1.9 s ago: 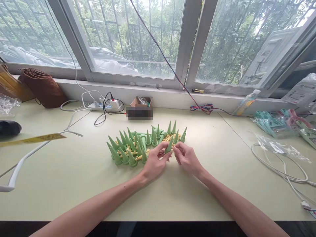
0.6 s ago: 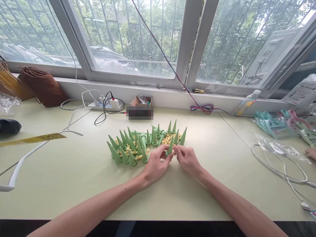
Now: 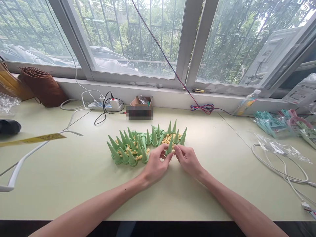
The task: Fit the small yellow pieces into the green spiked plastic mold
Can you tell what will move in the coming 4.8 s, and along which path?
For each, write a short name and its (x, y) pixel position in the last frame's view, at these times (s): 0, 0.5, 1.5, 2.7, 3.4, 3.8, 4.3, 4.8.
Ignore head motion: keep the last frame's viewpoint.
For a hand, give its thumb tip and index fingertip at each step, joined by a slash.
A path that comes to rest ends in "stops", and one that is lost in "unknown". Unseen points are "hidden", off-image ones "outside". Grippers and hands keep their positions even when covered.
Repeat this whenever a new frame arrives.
green plastic cone: (169, 148) (170, 148) (170, 150) (170, 151) (170, 151) (170, 152) (170, 153) (171, 154)
left hand: (174, 153)/(174, 151) (174, 154)/(174, 151) (176, 155)/(171, 159) (175, 155)/(171, 158) (175, 156)/(172, 158) (175, 155)/(172, 159) (175, 156)/(172, 159) (175, 158)/(173, 161)

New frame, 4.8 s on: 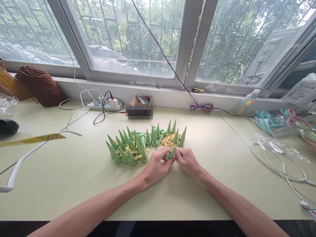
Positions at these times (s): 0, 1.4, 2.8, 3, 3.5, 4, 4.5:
green plastic cone: (171, 154) (166, 148) (167, 147) (167, 147) (167, 146) (168, 146) (170, 147)
left hand: (174, 158)/(173, 161) (173, 150)/(172, 152) (174, 151)/(167, 156) (174, 151)/(166, 156) (174, 152)/(169, 156) (173, 150)/(172, 155) (174, 151)/(173, 151)
right hand: (174, 148)/(178, 160) (173, 149)/(169, 151) (172, 151)/(172, 156) (172, 151)/(172, 157) (172, 150)/(174, 158) (173, 148)/(179, 160) (177, 143)/(181, 156)

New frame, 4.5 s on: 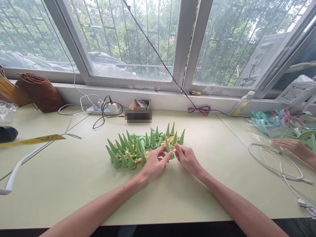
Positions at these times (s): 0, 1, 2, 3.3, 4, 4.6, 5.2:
left hand: (173, 153)/(173, 153) (172, 157)/(174, 154) (171, 155)/(176, 151) (172, 153)/(168, 161) (173, 155)/(169, 159) (172, 158)/(169, 162) (174, 156)/(172, 160)
right hand: (176, 145)/(180, 158) (175, 144)/(182, 159) (175, 146)/(182, 162) (172, 151)/(178, 161) stops

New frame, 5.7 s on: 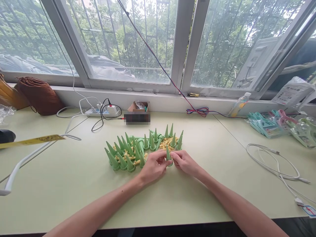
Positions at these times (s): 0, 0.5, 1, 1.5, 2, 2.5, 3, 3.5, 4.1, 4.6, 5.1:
left hand: (174, 161)/(169, 164) (175, 160)/(171, 163) (173, 158)/(172, 161) (176, 160)/(172, 161) (173, 155)/(170, 159) (170, 151)/(170, 160) (170, 153)/(168, 164) (170, 151)/(166, 162) (168, 150)/(172, 156) (166, 146)/(166, 153) (167, 147)/(165, 153)
right hand: (171, 153)/(179, 162) (171, 153)/(179, 161) (171, 153)/(178, 162) (171, 152)/(178, 162) (171, 150)/(178, 161) (168, 159)/(179, 163) (167, 163)/(178, 166) (166, 162)/(178, 165) (166, 164)/(179, 167) (174, 148)/(178, 158) (172, 149)/(175, 156)

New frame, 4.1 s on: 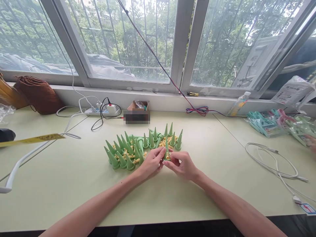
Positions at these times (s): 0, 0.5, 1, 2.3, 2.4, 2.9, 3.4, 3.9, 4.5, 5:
left hand: (168, 149)/(171, 155) (165, 145)/(165, 152) (166, 146)/(164, 152) (169, 156)/(168, 149) (169, 156)/(168, 148) (170, 156)/(168, 148) (170, 157)/(169, 148) stops
right hand: (166, 162)/(178, 166) (174, 147)/(178, 157) (171, 148)/(174, 155) (174, 150)/(170, 149) (174, 151)/(169, 149) (174, 152)/(168, 150) (174, 153)/(173, 154) (174, 152)/(175, 154) stops

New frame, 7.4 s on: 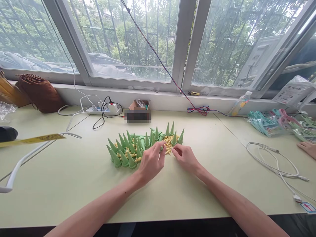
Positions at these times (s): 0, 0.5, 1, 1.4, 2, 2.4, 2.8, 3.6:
left hand: (165, 149)/(166, 146) (164, 147)/(166, 145) (161, 148)/(165, 141) (163, 149)/(163, 138) (164, 149)/(164, 139) (165, 149)/(166, 140) (167, 151)/(167, 143) (168, 151)/(167, 152)
right hand: (173, 149)/(175, 155) (173, 149)/(175, 156) (173, 149)/(174, 155) (174, 149)/(173, 151) (173, 150)/(172, 153) stops

